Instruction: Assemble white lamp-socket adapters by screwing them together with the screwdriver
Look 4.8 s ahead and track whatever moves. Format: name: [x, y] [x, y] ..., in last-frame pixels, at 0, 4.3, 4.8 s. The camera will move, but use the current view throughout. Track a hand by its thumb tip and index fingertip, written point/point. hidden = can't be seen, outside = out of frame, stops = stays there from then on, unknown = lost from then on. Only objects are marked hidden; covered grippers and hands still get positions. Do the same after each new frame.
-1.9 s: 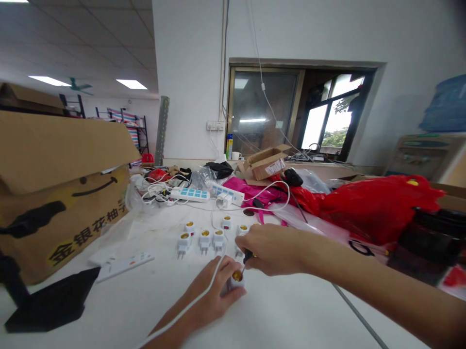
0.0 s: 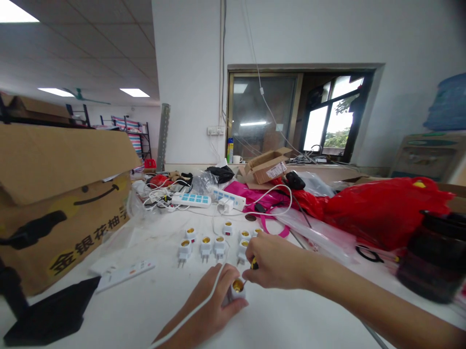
black and yellow screwdriver: [253, 266] [231, 217] [231, 214]
white lamp-socket adapter: [237, 290] [207, 230] [207, 230]
right hand: [249, 275]/[254, 271] [226, 227]/[227, 222] [227, 224]/[229, 220]

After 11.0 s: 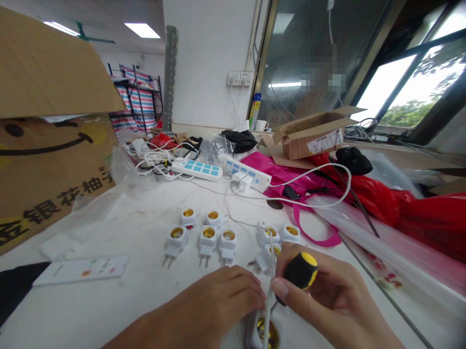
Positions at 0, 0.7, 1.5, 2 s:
black and yellow screwdriver: [296, 276] [283, 278] [285, 283] [287, 287]
white lamp-socket adapter: [265, 333] [266, 333] [266, 320] [265, 326]
left hand: outside/[278, 317] outside/[279, 321] [267, 321]/[264, 310] outside/[261, 316]
right hand: [267, 282]/[286, 297] [279, 280]/[274, 261] unknown

